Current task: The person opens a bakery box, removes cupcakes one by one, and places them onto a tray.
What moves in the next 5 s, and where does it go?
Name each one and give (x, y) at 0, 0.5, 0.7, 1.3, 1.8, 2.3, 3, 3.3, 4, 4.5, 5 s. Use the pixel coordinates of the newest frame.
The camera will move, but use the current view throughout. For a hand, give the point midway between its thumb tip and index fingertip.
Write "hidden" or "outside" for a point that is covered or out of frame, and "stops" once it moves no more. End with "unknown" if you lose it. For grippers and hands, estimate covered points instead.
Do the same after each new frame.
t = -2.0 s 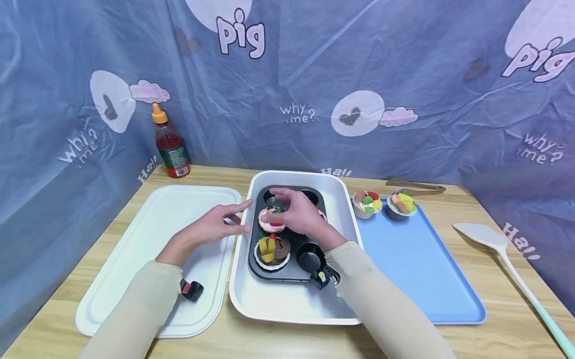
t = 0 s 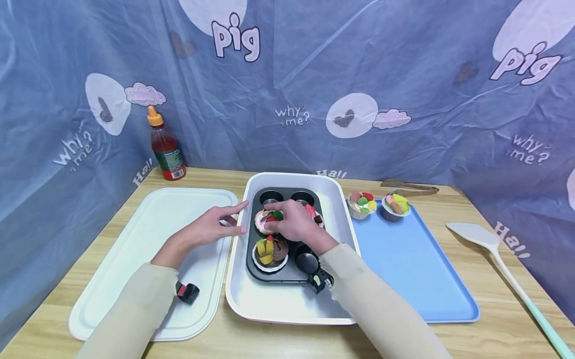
pink-frosted cupcake with strawberry and green decoration: (270, 221) (269, 221) (270, 221) (269, 221) (270, 221) (270, 221) (270, 219) (269, 219) (283, 213) (318, 204) (369, 205)
right hand: (268, 218) (268, 218) (268, 217) (268, 216) (268, 215) (269, 215) (270, 211) (269, 210) (285, 206) (325, 197) (382, 198)

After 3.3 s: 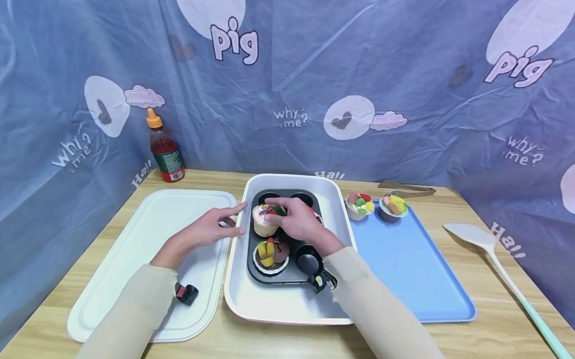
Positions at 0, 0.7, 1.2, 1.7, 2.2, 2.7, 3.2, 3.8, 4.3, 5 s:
pink-frosted cupcake with strawberry and green decoration: (268, 219) (282, 213) (316, 203) (367, 205) (372, 219) (369, 229) (368, 232) stops
right hand: (268, 211) (284, 207) (323, 197) (379, 198) (380, 214) (374, 223) (374, 226) (375, 223) (366, 205) (320, 192)

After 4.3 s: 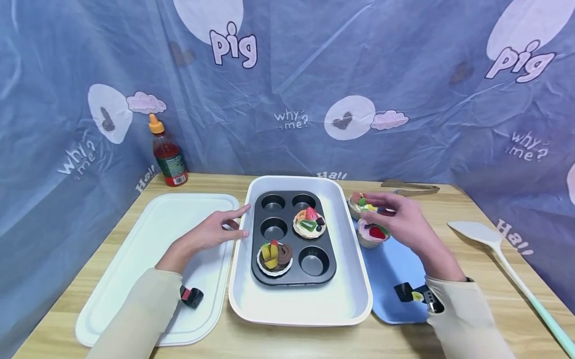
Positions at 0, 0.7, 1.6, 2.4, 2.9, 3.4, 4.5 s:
right hand: (368, 205) (322, 193) (309, 212) (308, 219) (309, 218) (310, 217) (314, 212)

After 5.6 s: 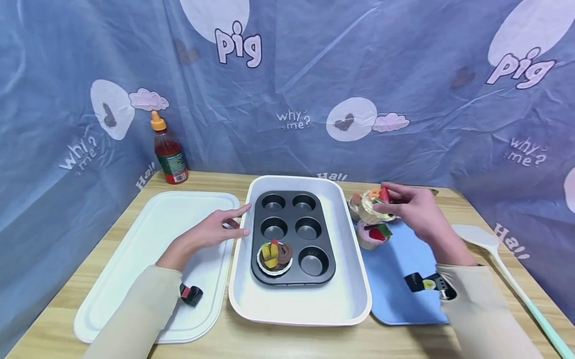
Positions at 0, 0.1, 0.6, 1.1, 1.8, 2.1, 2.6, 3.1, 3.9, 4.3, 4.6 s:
cream cupcake with orange, strawberry and dark berry: (377, 205) (389, 205) (413, 219) (411, 229) stops
right hand: (385, 195) (396, 196) (421, 211) (419, 222) (419, 223) (420, 219) (415, 189) (362, 185) (302, 210) (283, 227) (277, 239)

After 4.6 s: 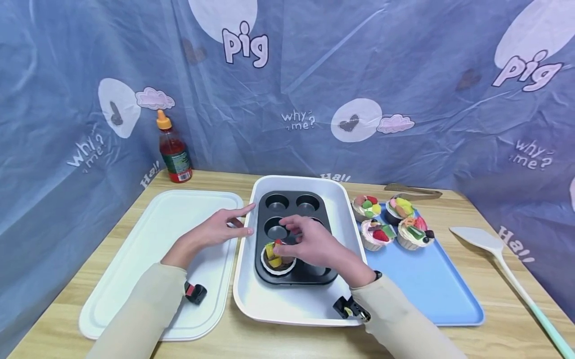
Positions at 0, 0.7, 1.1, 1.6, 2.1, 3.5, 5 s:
right hand: (281, 238) (274, 255) (275, 257) (275, 257) (276, 256) (275, 255) (281, 248)

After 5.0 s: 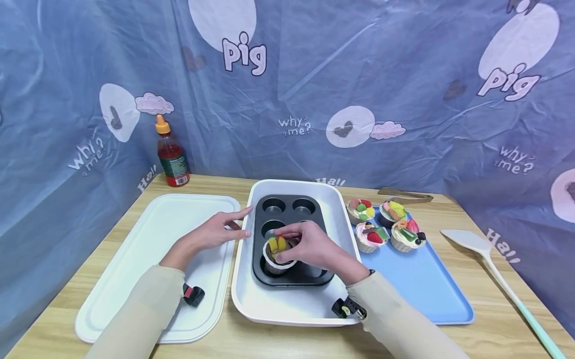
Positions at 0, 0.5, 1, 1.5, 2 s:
chocolate cupcake with yellow slices and cherry: (280, 253) (311, 238) (361, 244) (386, 260) (386, 268)
right hand: (279, 249) (314, 232) (368, 235) (391, 252) (388, 263)

